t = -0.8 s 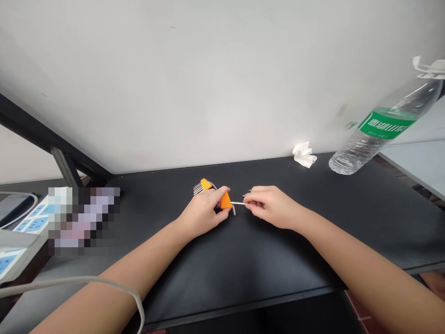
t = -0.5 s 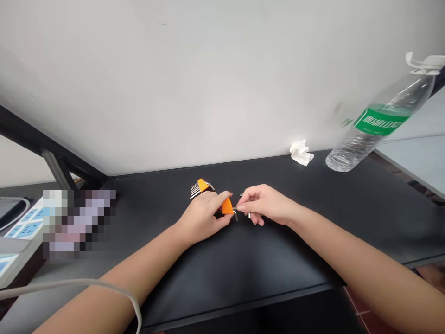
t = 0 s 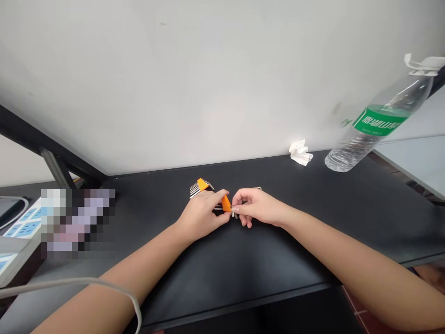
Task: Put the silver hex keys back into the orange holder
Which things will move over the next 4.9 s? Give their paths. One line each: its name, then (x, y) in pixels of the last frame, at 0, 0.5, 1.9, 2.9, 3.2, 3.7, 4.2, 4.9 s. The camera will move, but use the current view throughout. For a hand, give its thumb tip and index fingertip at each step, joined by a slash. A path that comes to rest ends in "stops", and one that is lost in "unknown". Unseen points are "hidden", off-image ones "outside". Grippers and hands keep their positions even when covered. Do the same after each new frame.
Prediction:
silver hex key: hidden (248, 195) (233, 211) (231, 209) hidden hidden hidden hidden
silver hex key: hidden hidden hidden (250, 194) (249, 198) (240, 208) (237, 209) (237, 212)
left hand: (227, 208)/(229, 196) (226, 209)/(228, 195) (227, 211)/(230, 202) (225, 212)/(228, 196) (227, 213)/(230, 196) (228, 215)/(233, 198) (231, 217)/(234, 200) (232, 216)/(234, 201)
right hand: (232, 208)/(236, 209) (259, 194)/(257, 198) (230, 207)/(236, 211) (260, 193)/(259, 198) (259, 204)/(260, 206) (251, 213)/(249, 213) (238, 206)/(239, 205) (235, 206)/(242, 208)

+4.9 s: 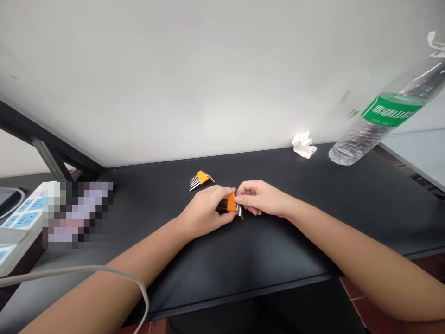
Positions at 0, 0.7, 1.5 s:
thin silver hex key: hidden (254, 188) (240, 198)
right hand: (235, 198)/(242, 201) (264, 191)/(265, 194) (254, 206)/(250, 204)

